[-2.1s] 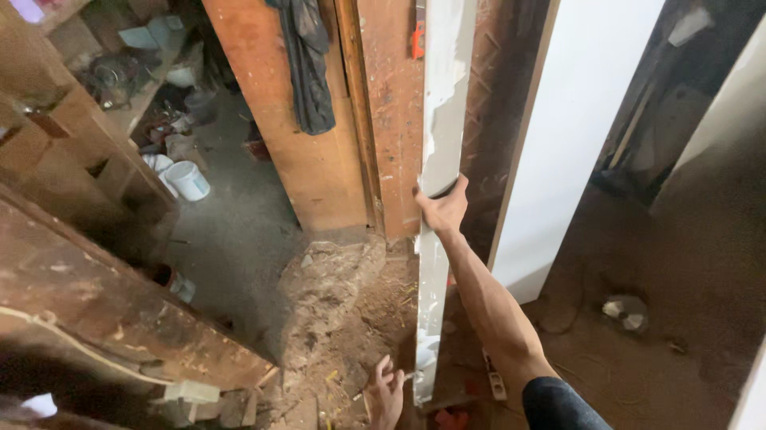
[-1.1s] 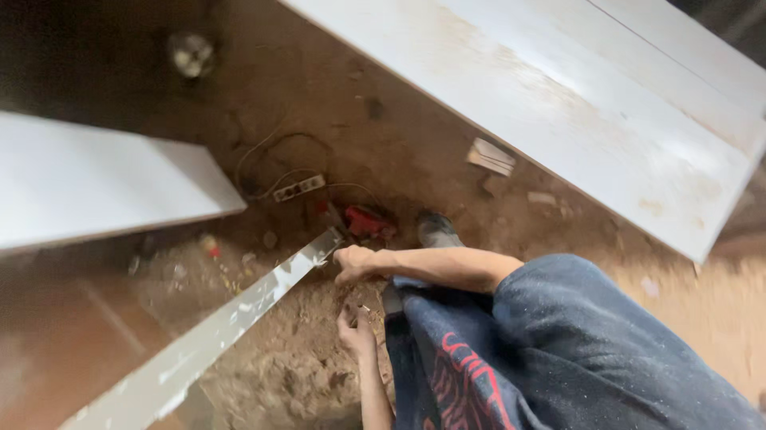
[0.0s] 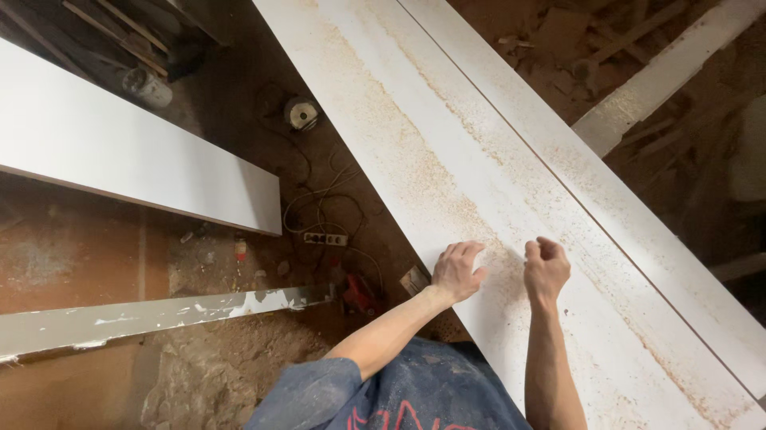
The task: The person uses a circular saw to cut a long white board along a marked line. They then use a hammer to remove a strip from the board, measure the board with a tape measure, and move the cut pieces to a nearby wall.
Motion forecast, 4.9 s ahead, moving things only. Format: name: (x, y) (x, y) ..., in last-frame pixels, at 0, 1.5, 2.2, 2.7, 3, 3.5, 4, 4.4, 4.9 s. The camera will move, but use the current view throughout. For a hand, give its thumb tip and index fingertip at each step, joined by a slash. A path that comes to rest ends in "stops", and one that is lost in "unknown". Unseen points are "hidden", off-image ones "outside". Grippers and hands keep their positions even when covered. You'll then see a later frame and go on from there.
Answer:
circular saw: (302, 115) (302, 115) (302, 115) (302, 115) (302, 115) (302, 115) (302, 115) (304, 116) (277, 113)
left hand: (485, 268)/(481, 243) (420, 244)/(423, 247) (274, 300)/(288, 304) (250, 264)/(258, 274) (224, 212)/(229, 215) (197, 93)/(200, 97) (237, 90)/(240, 96) (250, 100)/(256, 107) (241, 102)/(246, 108)
right hand: (531, 246)/(538, 242) (468, 229)/(473, 226) (303, 235)/(306, 227) (259, 136)/(263, 132) (245, 88)/(252, 90) (254, 72)/(257, 81) (266, 92)/(265, 93) (289, 104)/(294, 110) (245, 108)/(257, 110)

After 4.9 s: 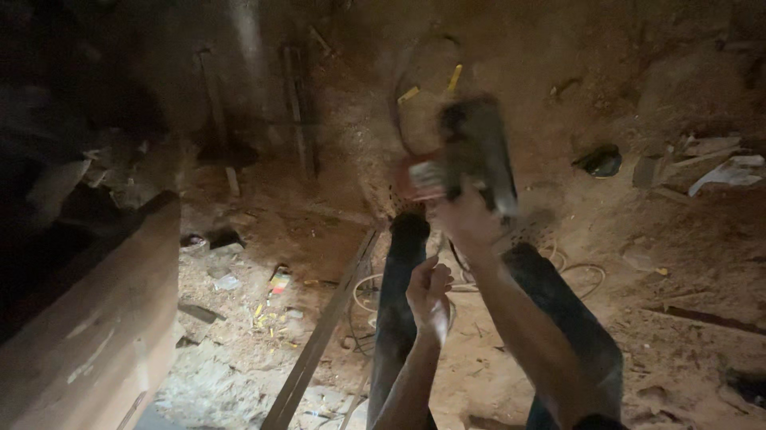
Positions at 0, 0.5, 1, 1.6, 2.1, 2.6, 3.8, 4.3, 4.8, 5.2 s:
circular saw: (467, 161) (362, 78) (361, 115) stops
yellow and black tape measure: (598, 161) (598, 161) (598, 161) (498, 206) outside hidden hidden hidden hidden hidden
left hand: (439, 268)/(435, 258) (432, 252)/(431, 245) (484, 246)/(475, 233) (492, 248)/(473, 225) outside unknown
right hand: (421, 167)/(440, 163) (346, 143)/(347, 110) (565, 152)/(610, 140) (511, 184)/(512, 177) outside unknown

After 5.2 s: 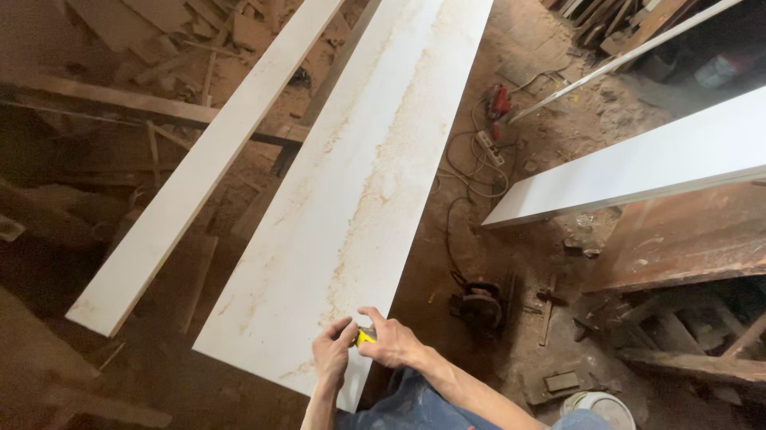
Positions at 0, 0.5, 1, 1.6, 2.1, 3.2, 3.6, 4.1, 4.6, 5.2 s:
yellow and black tape measure: (365, 339) (365, 360) (348, 388) (410, 377) (408, 371) (408, 362) (434, 323) (508, 222) (513, 124) (506, 56)
left hand: (354, 330)/(351, 323) (348, 347)/(347, 333) (334, 383)/(332, 354) (230, 323)/(212, 322) (313, 357)/(296, 331) (339, 359)/(321, 330) (389, 303)/(368, 283) (461, 212)/(440, 195) (468, 111)/(450, 99) (469, 78)/(453, 66)
right hand: (364, 350)/(365, 311) (353, 354)/(367, 322) (335, 390)/(351, 347) (401, 376)/(405, 370) (400, 370)/(405, 365) (397, 359)/(401, 357) (425, 304)/(427, 305) (496, 206)/(495, 209) (501, 109)/(501, 114) (496, 51)/(497, 56)

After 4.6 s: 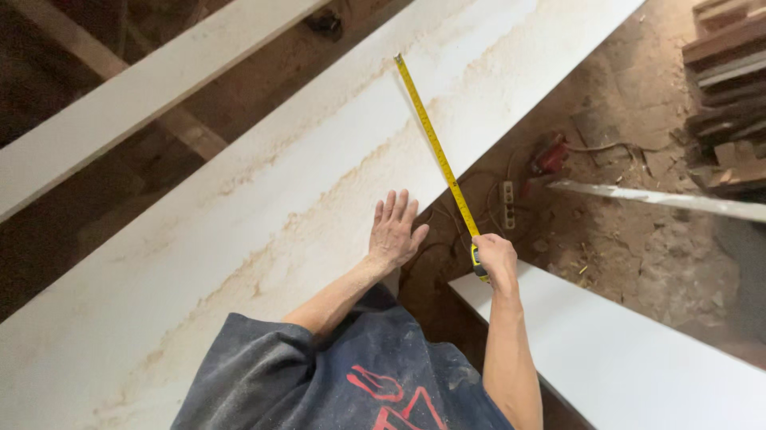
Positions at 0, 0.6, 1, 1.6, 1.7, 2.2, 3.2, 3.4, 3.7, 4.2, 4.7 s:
yellow and black tape measure: (480, 260) (527, 165) (526, 161) (519, 167) (522, 167) (592, 104) outside outside outside outside outside
left hand: (426, 222)/(414, 194) (462, 171)/(453, 143) (465, 172)/(456, 139) (471, 167)/(464, 133) (482, 157)/(478, 122) (564, 80)/(569, 48) outside outside outside stops
right hand: (475, 235)/(476, 237) (518, 152)/(520, 155) (521, 152)/(521, 158) (514, 160)/(514, 165) (517, 153)/(516, 158) (589, 80)/(583, 89) outside outside outside outside outside

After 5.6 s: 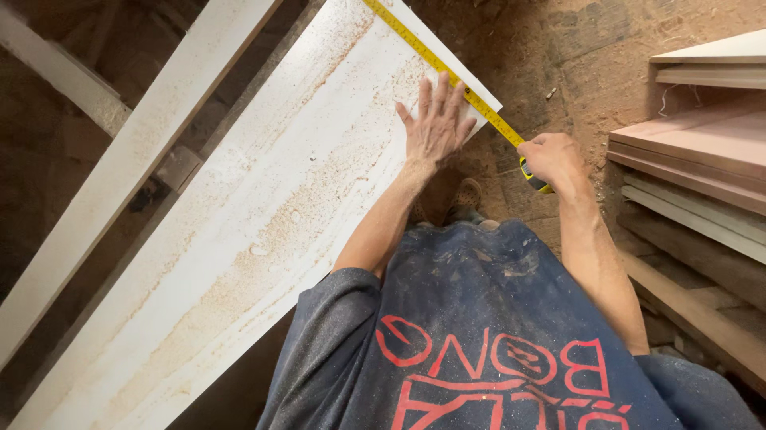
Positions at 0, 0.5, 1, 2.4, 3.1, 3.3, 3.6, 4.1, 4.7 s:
yellow and black tape measure: (535, 174) (527, 175) (525, 171) (494, 105) outside outside outside stops
wide white board: (245, 233) (245, 233) (245, 233) (245, 233) (245, 233) (267, 224) (251, 258) (251, 273) (219, 249)
left hand: (471, 123)/(457, 86) (471, 110)/(448, 72) (468, 110)/(446, 74) (437, 88)/(410, 58) (421, 86)/(393, 97) (434, 121)/(422, 163) (447, 124)/(459, 139) (469, 166)/(474, 186) (419, 40)/(386, 114)
right hand: (521, 149)/(528, 149) (521, 149)/(527, 148) (522, 147)/(527, 146) (475, 69)/(509, 55) outside (305, 32)/(289, 26) (340, 32)/(321, 17) (345, 44)/(343, 26) (406, 104)/(411, 113)

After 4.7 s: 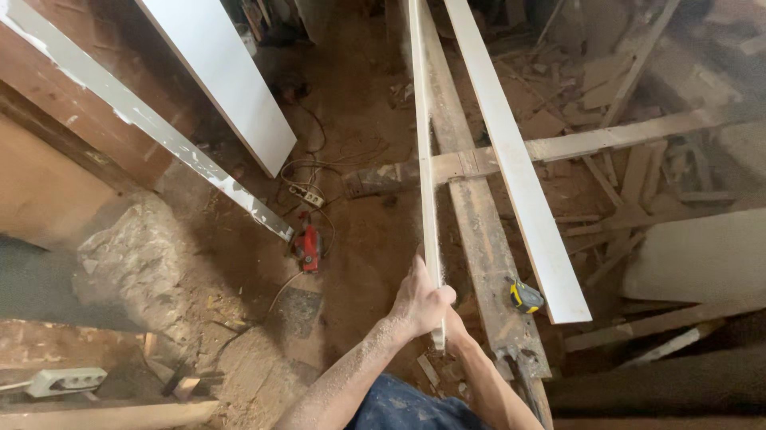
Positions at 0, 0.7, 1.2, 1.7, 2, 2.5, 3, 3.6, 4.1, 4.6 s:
wide white board: (424, 143) (425, 162) (431, 161) (364, 149) (301, 129) (280, 149) (286, 148) (289, 152) (310, 118) (321, 108)
left hand: (446, 291)/(426, 261) (460, 281)/(434, 248) (460, 284)/(432, 255) (340, 218)/(318, 214) (229, 156)/(190, 166) (157, 176)/(114, 190) (192, 156)/(160, 174) (249, 72)/(221, 82) (243, 89)/(218, 96) (287, 54)/(266, 61)
right hand: (426, 305)/(418, 306) (442, 271)/(435, 258) (428, 296)/(428, 285) (377, 274)/(351, 280) (297, 260)/(288, 277) (290, 185)/(291, 206) (330, 126)/(320, 144) (324, 132)/(313, 147) (356, 70)/(347, 84) (365, 75)/(359, 96)

